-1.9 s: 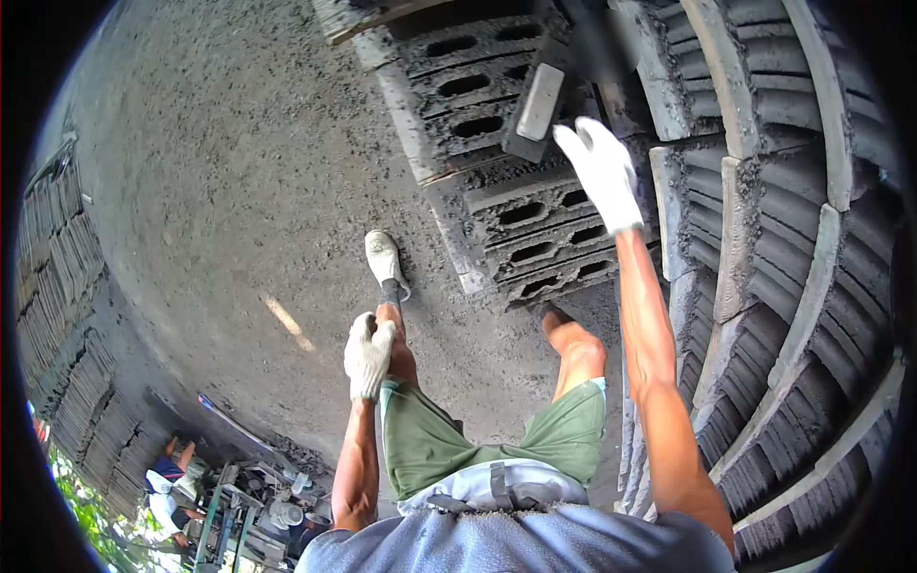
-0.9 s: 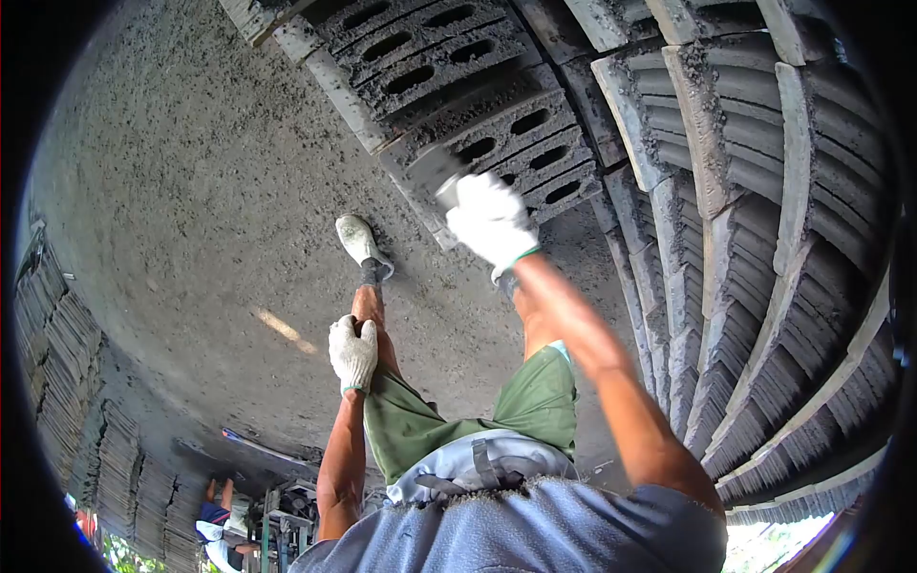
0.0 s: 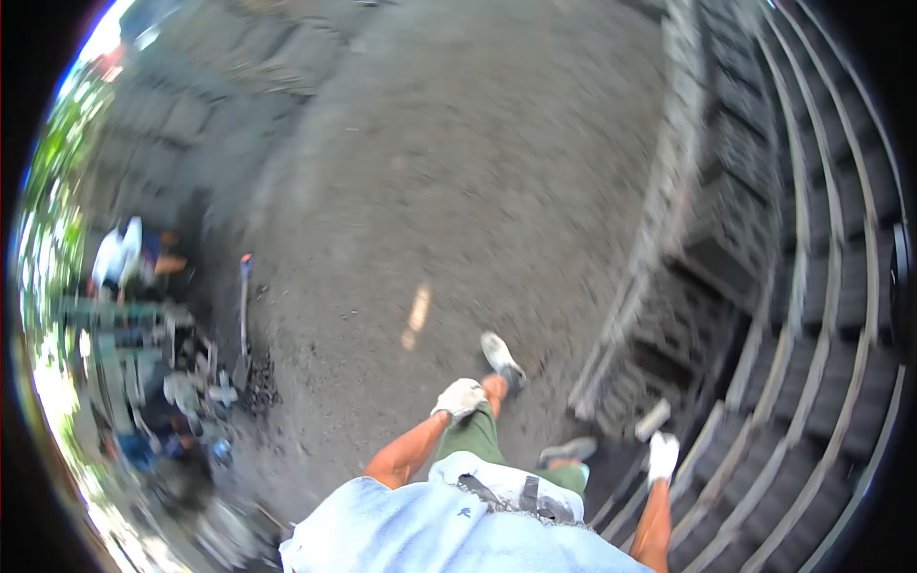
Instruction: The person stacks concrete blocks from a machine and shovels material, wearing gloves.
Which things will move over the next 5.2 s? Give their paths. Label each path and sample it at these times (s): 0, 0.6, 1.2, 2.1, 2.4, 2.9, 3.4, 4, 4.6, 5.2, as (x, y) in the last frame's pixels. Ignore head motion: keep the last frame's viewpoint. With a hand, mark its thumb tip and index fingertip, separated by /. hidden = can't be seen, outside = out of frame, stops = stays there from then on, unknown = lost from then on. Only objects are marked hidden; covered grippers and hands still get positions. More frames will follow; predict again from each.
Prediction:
shovel with blue and orange grip: (244, 324) (244, 324) (244, 324) (244, 324) (244, 324) (244, 324) (244, 324) (244, 319) (186, 278) (177, 230)
left hand: (482, 395)/(482, 394) (355, 363)/(363, 372) (320, 286)/(326, 293) (230, 186)/(234, 190) (211, 196)/(216, 196) (178, 230)/(182, 229) (180, 240)/(184, 239) (208, 262)/(211, 262) (184, 280)/(185, 277) (186, 219)/(186, 218)
right hand: (657, 434)/(655, 443) (490, 285)/(498, 295) (305, 122)/(311, 123) (246, 97)/(249, 98) (228, 115)/(231, 114) (192, 165)/(196, 163) (180, 238)/(183, 235) (240, 263)/(241, 261) (165, 241)/(164, 239) (168, 190)/(170, 189)

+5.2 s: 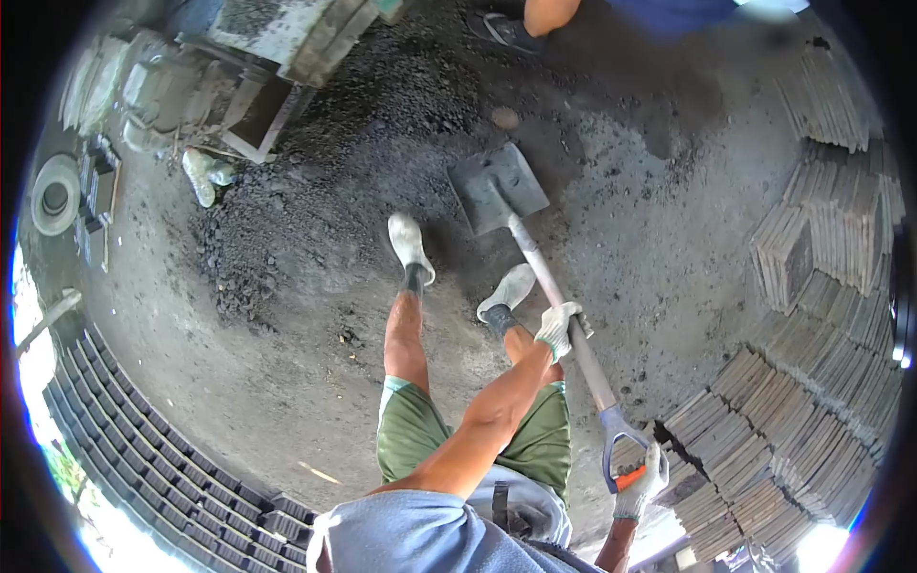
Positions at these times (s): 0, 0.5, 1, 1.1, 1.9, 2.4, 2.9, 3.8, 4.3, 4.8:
shovel with blue and orange grip: (552, 294) (483, 158) (435, 119) (404, 98) (416, 178) (234, 176) hidden (257, 286) (213, 384) (212, 381)
left hand: (580, 307)/(579, 309) (485, 131)/(487, 136) (450, 113)/(455, 118) (405, 75)/(403, 79) (428, 163)/(426, 165) (251, 158)/(249, 162) unknown
right hand: (654, 447)/(652, 446) (608, 261)/(629, 253) (570, 182)/(583, 178) (485, 97)/(500, 97) (609, 322)/(620, 306) (549, 404)/(572, 383) unknown

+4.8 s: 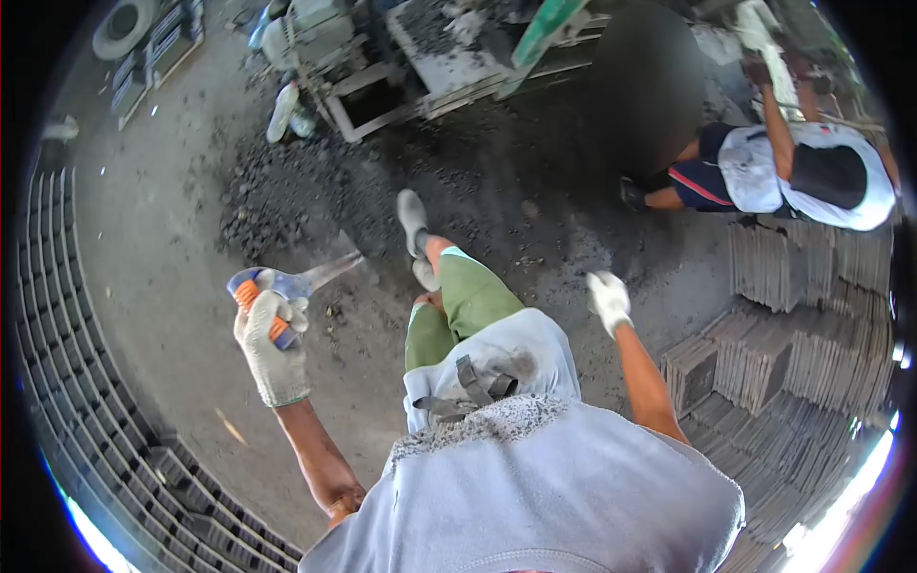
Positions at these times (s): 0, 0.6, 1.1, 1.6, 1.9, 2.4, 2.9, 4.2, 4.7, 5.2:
shovel with blue and orange grip: (318, 275) (491, 187) (603, 125) (491, 179) (441, 202) (431, 196) (602, 153) (463, 227) stops
board with three hollow concrete blocks: hidden hidden hidden hidden hidden hidden hidden (616, 13) (583, 13) (639, 85)
left hand: (267, 292)/(277, 285) (593, 145)/(562, 130) (614, 99)/(609, 98) (453, 158)/(450, 156) (384, 205)/(381, 201) (477, 155)/(458, 147) (637, 119)/(630, 117) (581, 22)/(564, 25) (541, 11)/(533, 11) (609, 111)/(607, 114)
right hand: (590, 278)/(589, 286) (560, 139)/(562, 126) (618, 96)/(619, 85) (501, 144)/(498, 128) (446, 175)/(446, 161) (476, 160)/(476, 145) (627, 130)/(630, 120) (662, 37)/(662, 40) (639, 20)/(631, 13) (684, 82)/(681, 87)

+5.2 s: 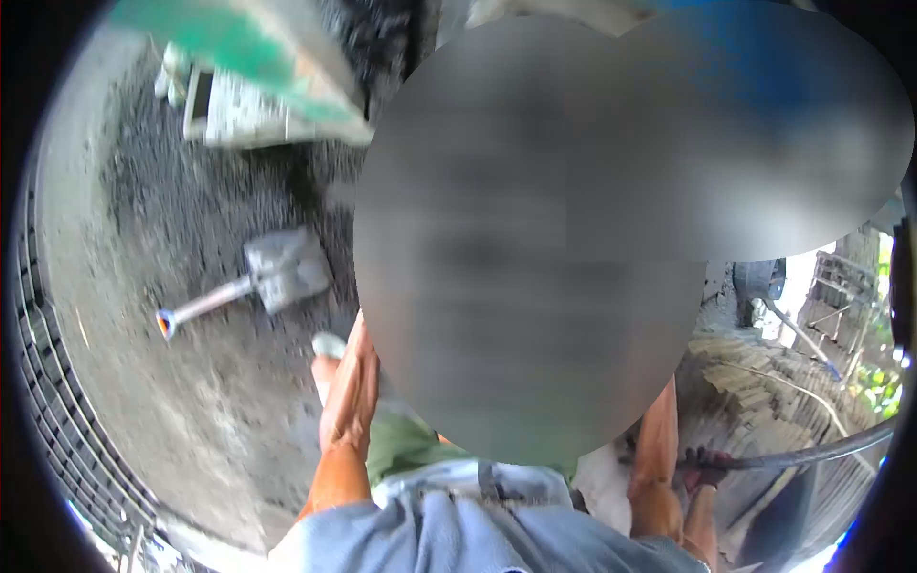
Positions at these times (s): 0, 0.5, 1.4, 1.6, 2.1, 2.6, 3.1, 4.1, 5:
board with three hollow concrete blocks: (481, 216) (267, 538) (73, 451) hidden hidden hidden hidden hidden (51, 193)
left hand: (412, 223)/(413, 225) (194, 530)/(200, 514) (90, 481)/(93, 480) (66, 449)/(69, 447) unknown
right hand: (648, 283)/(637, 284) (415, 459)/(421, 445) (49, 379)/(53, 379) unknown

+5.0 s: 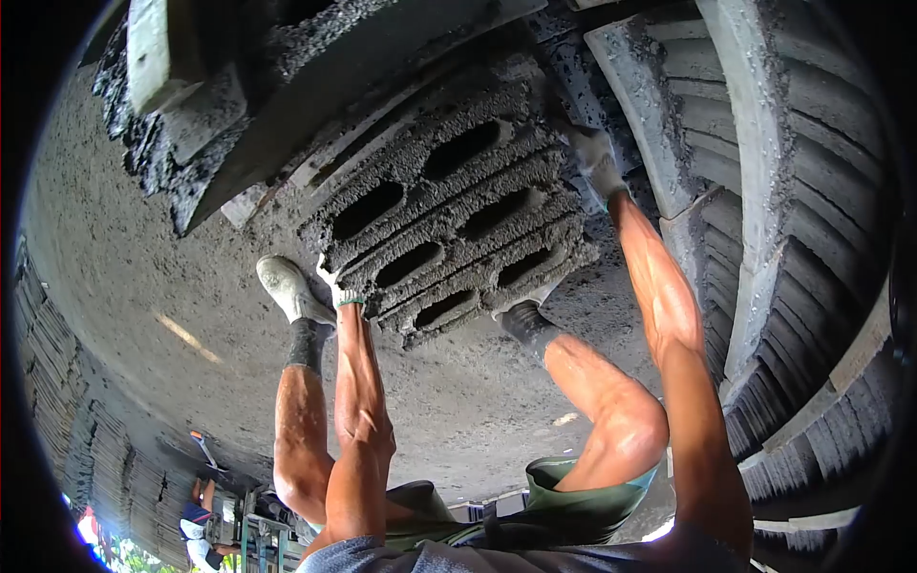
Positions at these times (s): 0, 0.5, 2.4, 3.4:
wooden hand float with pale handle: (169, 64) (169, 64) (345, 263) (418, 306)
board with three hollow concrete blocks: (451, 222) (443, 188) (431, 198) (431, 198)
left hand: (360, 359)/(356, 330) (357, 264)/(362, 251) (271, 358)/(280, 343) (265, 391)/(277, 373)
right hand: (557, 126)/(565, 139) (542, 99)/(558, 106) (348, 308)/(356, 276) (353, 380)/(410, 334)

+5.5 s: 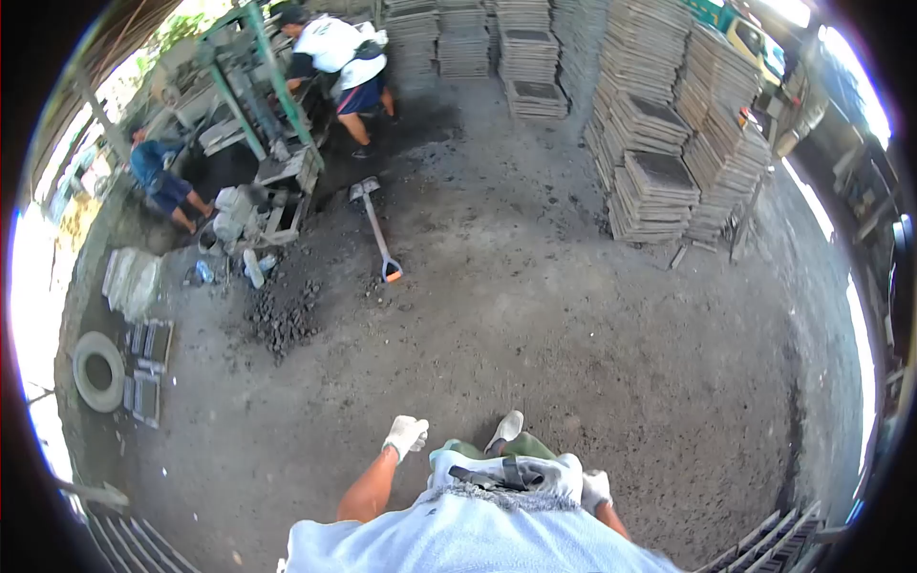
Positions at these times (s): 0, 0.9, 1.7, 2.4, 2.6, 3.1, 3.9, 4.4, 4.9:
left hand: (426, 427)/(425, 435) (457, 156)/(458, 160) (469, 119)/(469, 124) (475, 126)/(479, 127) (466, 135)/(470, 136) (422, 141)/(425, 142) (418, 129)/(422, 129) (409, 161)/(415, 163) (389, 177)/(393, 177)
right hand: (574, 490)/(580, 484) (579, 216)/(580, 224) (550, 122)/(553, 125) (518, 87)/(521, 91) (499, 86)/(501, 89) (472, 94)/(474, 98) (432, 97)/(435, 100) (399, 110)/(402, 112) (390, 120)/(393, 122)

